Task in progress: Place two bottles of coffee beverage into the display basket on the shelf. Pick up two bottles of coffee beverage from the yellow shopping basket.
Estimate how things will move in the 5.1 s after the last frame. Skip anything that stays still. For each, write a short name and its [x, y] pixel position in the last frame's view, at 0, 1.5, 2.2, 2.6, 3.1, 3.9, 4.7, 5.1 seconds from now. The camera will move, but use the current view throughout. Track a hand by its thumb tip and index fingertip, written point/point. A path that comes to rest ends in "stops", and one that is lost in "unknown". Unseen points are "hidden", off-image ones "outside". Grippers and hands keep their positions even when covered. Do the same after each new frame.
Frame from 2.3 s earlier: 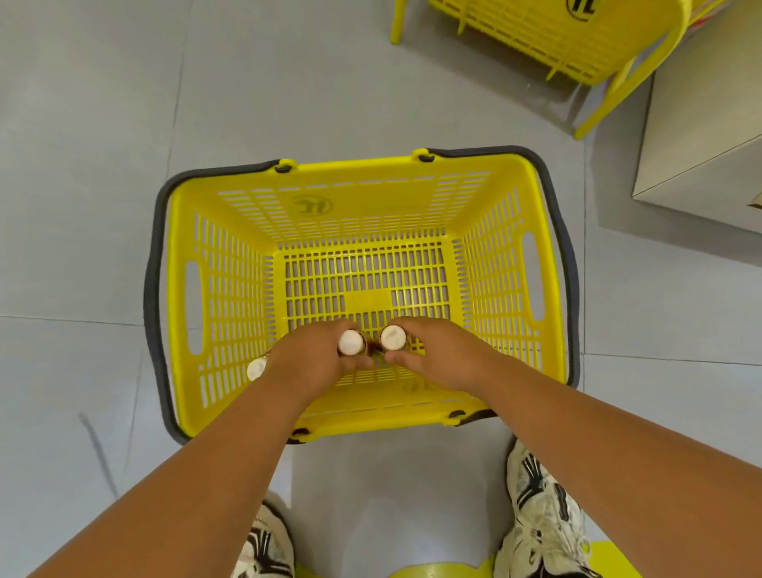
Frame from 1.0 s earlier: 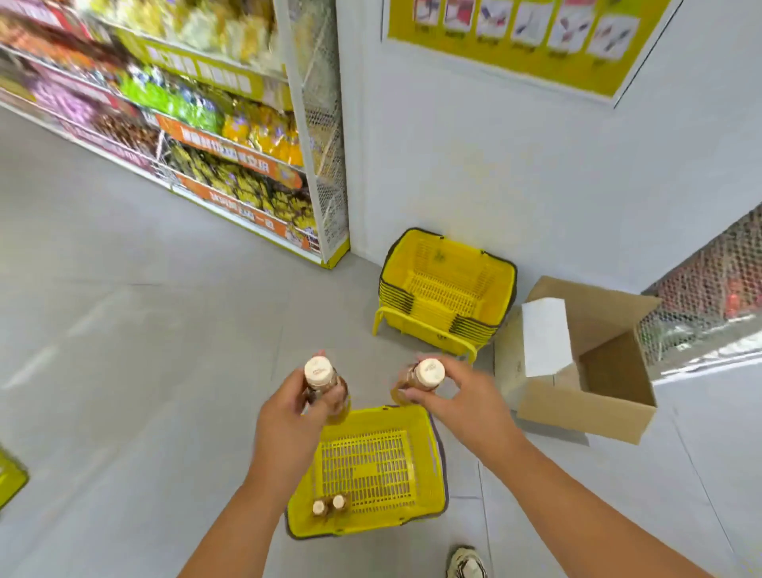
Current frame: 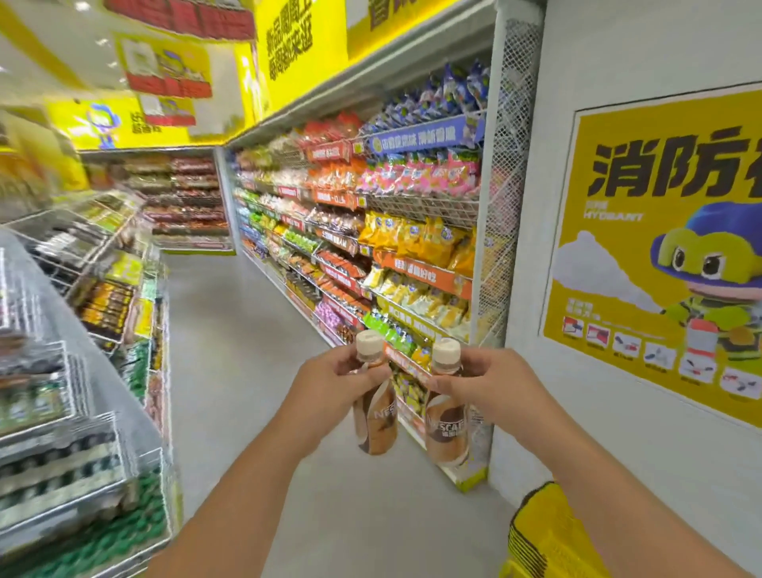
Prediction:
Nescafe coffee bottle: [374, 399] outside outside outside outside outside outside outside
Nescafe coffee bottle: [445, 406] outside outside outside outside outside outside outside
left hand: [382, 370]/[381, 357] outside outside outside outside outside outside outside
right hand: [424, 384]/[426, 367] outside outside outside outside outside outside outside

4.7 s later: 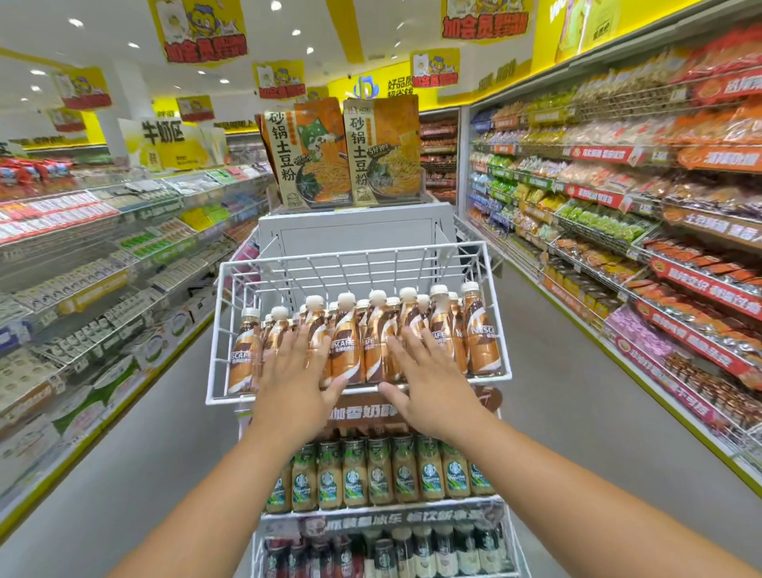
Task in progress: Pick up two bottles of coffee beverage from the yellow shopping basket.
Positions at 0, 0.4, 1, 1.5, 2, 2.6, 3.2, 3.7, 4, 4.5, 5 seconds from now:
left hand: [344, 372]/[325, 329] [386, 415]/[369, 359] outside unknown
right hand: [380, 380]/[392, 332] [429, 426]/[453, 367] outside unknown

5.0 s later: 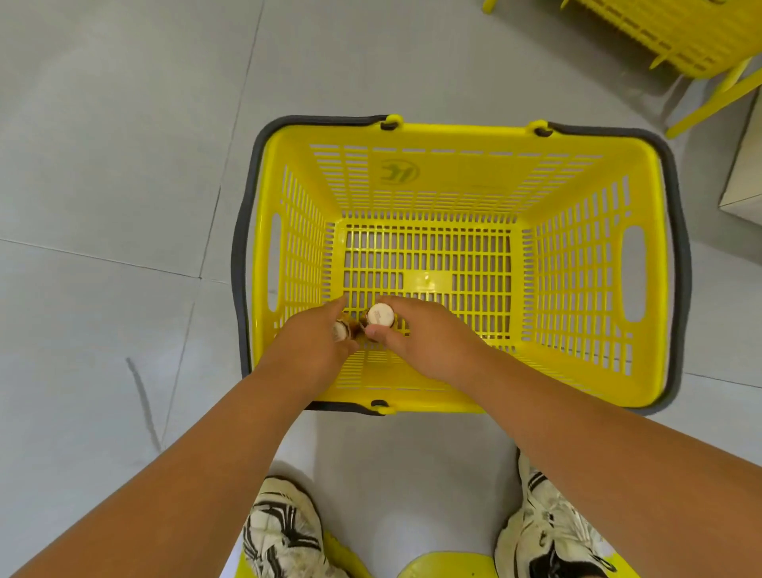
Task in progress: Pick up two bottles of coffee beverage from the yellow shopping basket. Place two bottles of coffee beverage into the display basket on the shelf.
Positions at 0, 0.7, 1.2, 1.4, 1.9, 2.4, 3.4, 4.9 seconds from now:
Nescafe coffee bottle: [343, 331] [363, 284] [377, 188] hidden hidden hidden hidden hidden
Nescafe coffee bottle: [376, 323] [388, 303] [475, 240] hidden hidden hidden hidden hidden
left hand: [358, 335]/[344, 286] [369, 296]/[365, 272] [394, 184]/[374, 131] unknown
right hand: [368, 327]/[373, 313] [379, 305]/[383, 280] [457, 244]/[476, 197] unknown

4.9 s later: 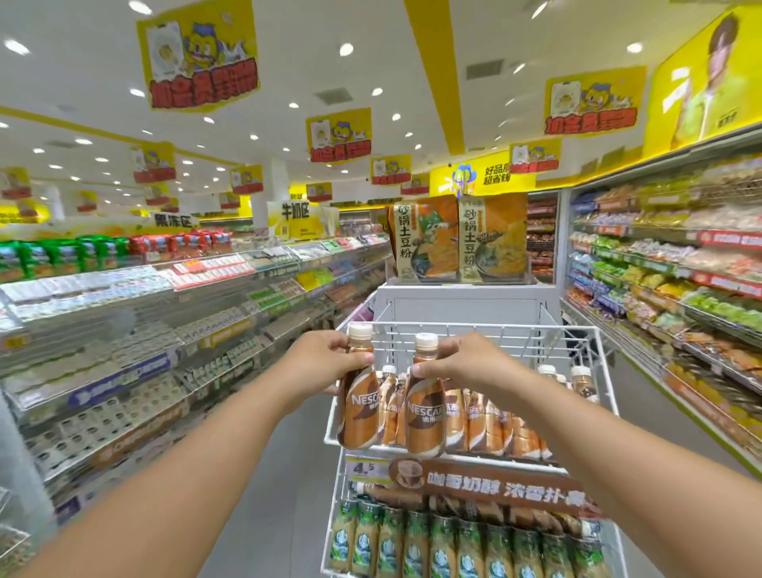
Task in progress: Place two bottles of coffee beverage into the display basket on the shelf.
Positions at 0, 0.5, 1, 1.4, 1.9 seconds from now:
Nescafe coffee bottle: [425, 399] [382, 394] [386, 401] [391, 405] [385, 400]
left hand: [373, 356]/[368, 353] [365, 365]/[367, 361] [368, 371]/[368, 371] [371, 370]/[368, 367] [371, 370]/[365, 343]
right hand: [408, 371]/[414, 368] [373, 373]/[383, 372] [377, 381]/[386, 379] [378, 382]/[404, 369] [389, 364]/[396, 361]

